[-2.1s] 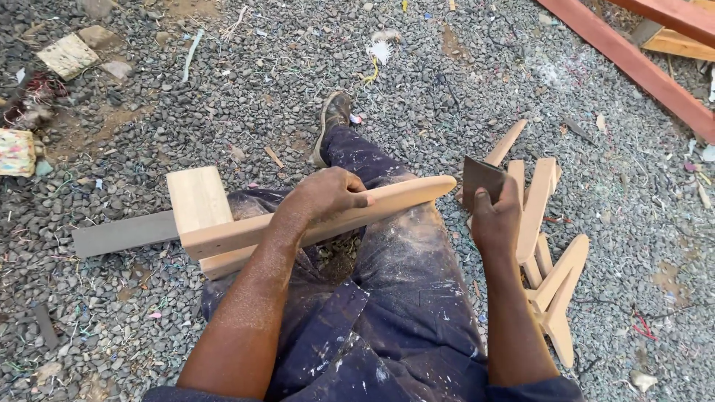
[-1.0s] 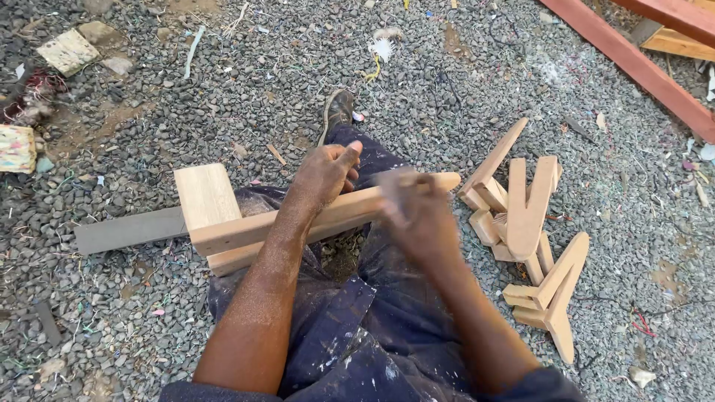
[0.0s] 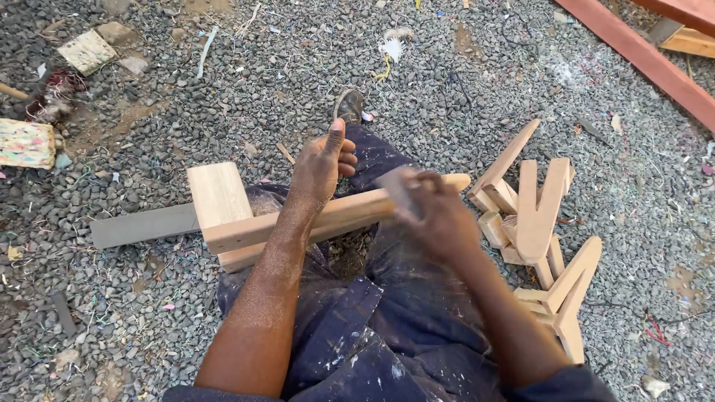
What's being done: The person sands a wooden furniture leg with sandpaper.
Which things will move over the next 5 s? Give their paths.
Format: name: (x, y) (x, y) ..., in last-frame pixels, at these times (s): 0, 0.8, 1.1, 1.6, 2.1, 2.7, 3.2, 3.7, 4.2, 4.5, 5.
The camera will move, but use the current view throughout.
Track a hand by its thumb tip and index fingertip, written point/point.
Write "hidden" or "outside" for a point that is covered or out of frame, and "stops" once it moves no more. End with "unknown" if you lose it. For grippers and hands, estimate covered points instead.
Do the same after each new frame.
V-shaped wooden furniture leg with end block: (332, 217) (333, 218) (330, 218) (338, 214) (332, 219) (325, 214) (327, 222) (323, 214) (321, 218) (329, 202) (306, 203)
folded gray sandpaper: (398, 191) (435, 181) (404, 186) (470, 176) (364, 192) (364, 187) (366, 189) (375, 199) (354, 213) (398, 193) (319, 193)
left hand: (337, 120)/(353, 151) (332, 121)/(356, 151) (360, 133)/(361, 161) (353, 123)/(365, 153) (347, 134)/(356, 151) (310, 204)/(306, 202) (345, 200)/(316, 227) (315, 130)/(328, 165) (302, 118)/(323, 150) (259, 150)/(256, 174) (219, 153)/(231, 158)
right hand: (395, 215)/(405, 181) (447, 198)/(433, 172) (429, 201)/(407, 178) (475, 198)/(464, 167) (378, 214)/(366, 179) (374, 219)/(367, 173) (375, 221)/(368, 177) (381, 204)/(382, 192) (366, 211)/(359, 185) (407, 198)/(402, 175) (312, 221)/(321, 164)

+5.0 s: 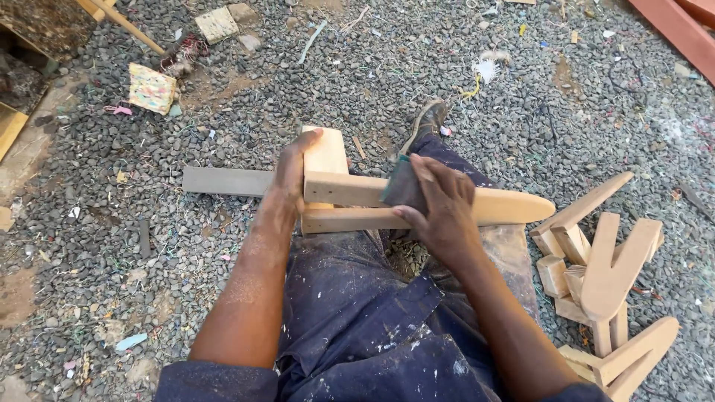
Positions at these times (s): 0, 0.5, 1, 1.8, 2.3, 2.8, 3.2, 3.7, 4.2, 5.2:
V-shaped wooden furniture leg with end block: (385, 194) (400, 192) (401, 184) (405, 179) (408, 184) (405, 178) (424, 191) (407, 183) (408, 189) (404, 196)
folded gray sandpaper: (404, 186) (446, 187) (444, 185) (466, 184) (317, 155) (485, 180) (354, 169) (476, 182) (478, 185) (469, 187)
left hand: (323, 130)/(325, 137) (304, 119)/(329, 137) (305, 116)/(327, 131) (310, 113)/(326, 129) (301, 114)/(318, 129) (304, 114)/(321, 130) (307, 120)/(321, 133) (308, 121)/(321, 131) (383, 171)/(371, 167) (354, 110)/(369, 142)
right hand: (391, 212)/(413, 158) (439, 207)/(457, 162) (440, 205)/(453, 157) (458, 203)/(479, 156) (315, 184)/(315, 127) (472, 198)/(497, 155) (343, 197)/(348, 145) (466, 199)/(485, 160) (468, 201)/(487, 161) (458, 204)/(477, 162)

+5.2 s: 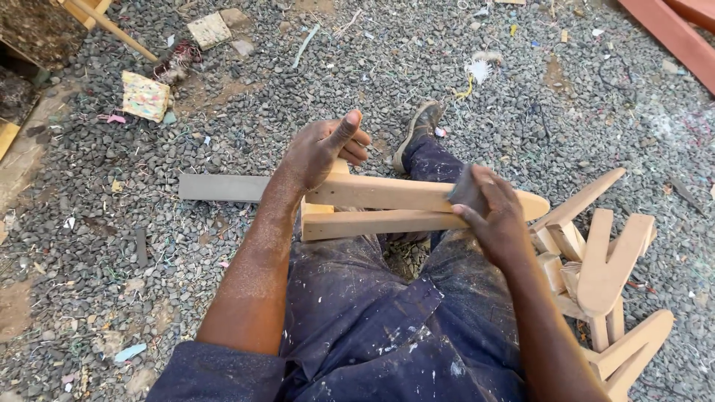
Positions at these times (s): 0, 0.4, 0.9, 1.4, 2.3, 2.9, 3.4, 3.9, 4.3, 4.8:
V-shaped wooden furniture leg with end block: (402, 198) (371, 196) (431, 205) (405, 198) (412, 210) (416, 210) (408, 207) (412, 207) (396, 213) (396, 211)
folded gray sandpaper: (466, 190) (387, 188) (357, 188) (499, 200) (488, 192) (529, 188) (437, 201) (499, 195) (400, 193) (455, 194)
left hand: (354, 113)/(368, 144) (351, 105)/(367, 142) (339, 103)/(371, 136) (379, 134)/(372, 144) (409, 219)/(383, 210) (410, 218)/(390, 209) (409, 207)/(394, 206) (417, 171)/(421, 173) (412, 148)/(409, 163) (401, 154)/(403, 166)
right hand: (455, 206)/(473, 165) (380, 212)/(388, 163) (356, 217)/(362, 163) (488, 218)/(508, 182) (470, 200)/(490, 175) (521, 187)/(529, 178) (424, 226)/(435, 178) (505, 208)/(499, 189) (414, 200)/(401, 195) (460, 212)/(452, 189)

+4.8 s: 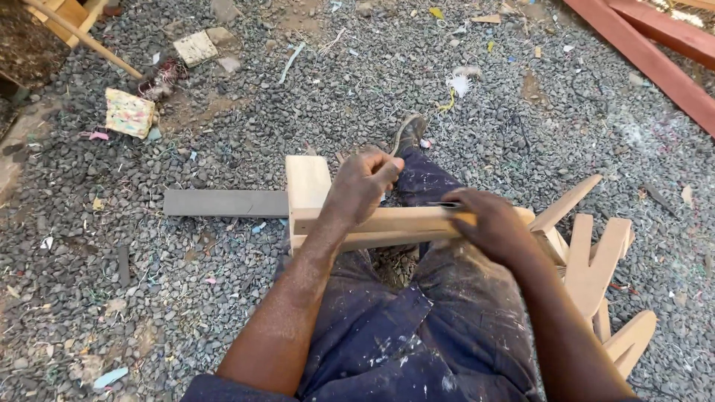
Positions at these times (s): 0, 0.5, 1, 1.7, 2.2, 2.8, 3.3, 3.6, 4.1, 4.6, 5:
V-shaped wooden furniture leg with end block: (393, 222) (401, 223) (404, 222) (406, 225) (406, 224) (409, 225) (400, 224) (394, 222) (380, 228) (394, 220) (409, 218)
folded gray sandpaper: (449, 205) (440, 206) (446, 206) (449, 208) (443, 211) (435, 213) (512, 208) (477, 202) (373, 209) (469, 201) (509, 205)
left hand: (397, 166)/(398, 178) (412, 196)/(391, 203) (410, 197)/(389, 207) (415, 203)/(388, 217) (416, 227)/(385, 229) (415, 231)/(384, 225) (408, 194)/(401, 200) (379, 137)/(413, 159) (368, 125)/(402, 148) (412, 144)/(404, 177) (423, 154)/(405, 180)
right hand: (454, 222)/(446, 200) (447, 210)/(435, 196) (448, 209)/(437, 196) (450, 205)/(440, 195) (460, 223)/(442, 199) (452, 232)/(430, 206) (522, 222)/(505, 201) (504, 216)/(478, 198) (400, 234)/(373, 203) (474, 232)/(469, 204) (507, 234)/(509, 189)

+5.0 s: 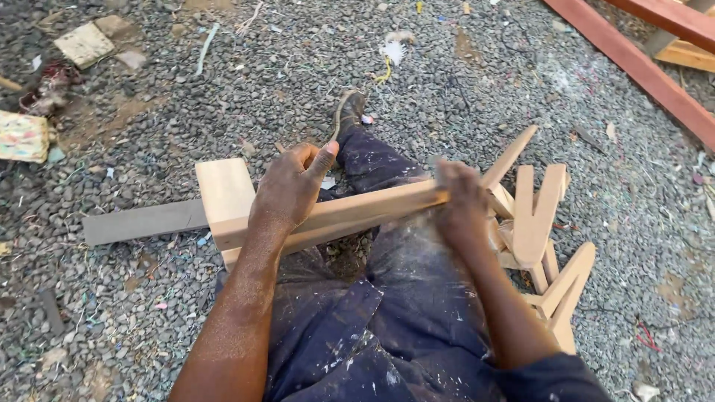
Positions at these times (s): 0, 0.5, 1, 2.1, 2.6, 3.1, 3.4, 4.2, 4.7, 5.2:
V-shaped wooden furniture leg with end block: (335, 216) (334, 215) (315, 221) (337, 208) (333, 206) (338, 204) stops
folded gray sandpaper: (440, 179) (372, 181) (347, 195) (444, 169) (440, 166) (450, 170) (448, 174) (416, 188) (450, 189) (447, 187)
left hand: (333, 147)/(327, 175) (333, 150)/(324, 172) (329, 134)/(313, 165) (340, 129)/(319, 166) (326, 119)/(321, 151) (334, 128)/(320, 163) (335, 127)/(321, 163) (337, 129)/(324, 165) (342, 136)/(327, 162) (337, 148)/(327, 169)
right hand: (443, 207)/(437, 163) (386, 223)/(360, 184) (342, 245)/(329, 188) (449, 202)/(447, 163) (436, 193)/(438, 156) (455, 184)/(452, 165) (462, 178)/(483, 144) (396, 199)/(434, 177) (433, 193)/(465, 182) (426, 194)/(464, 177)

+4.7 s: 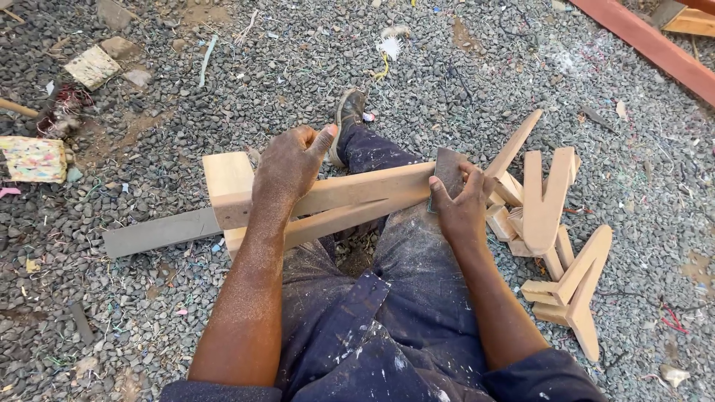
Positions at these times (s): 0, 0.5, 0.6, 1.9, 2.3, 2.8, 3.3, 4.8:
V-shaped wooden furniture leg with end block: (335, 200) (337, 200) (337, 199) (317, 210) (312, 204) (294, 211) (286, 214) (347, 202)
folded gray sandpaper: (447, 174) (443, 173) (432, 171) (345, 203) (337, 198) (311, 200) (303, 204) (254, 218)
left hand: (334, 128)/(322, 156) (330, 141)/(323, 163) (332, 139)/(325, 162) (208, 170)/(224, 174) (191, 186)/(244, 183) (194, 202)/(261, 186) (212, 217)/(239, 200) (212, 209)/(266, 196)
right hand: (430, 180)/(462, 166) (423, 181)/(460, 162) (406, 182)/(444, 159) (335, 234)/(352, 174) (322, 225)/(342, 168) (316, 229)/(311, 172) (308, 221)/(303, 179) (264, 242)/(236, 191)

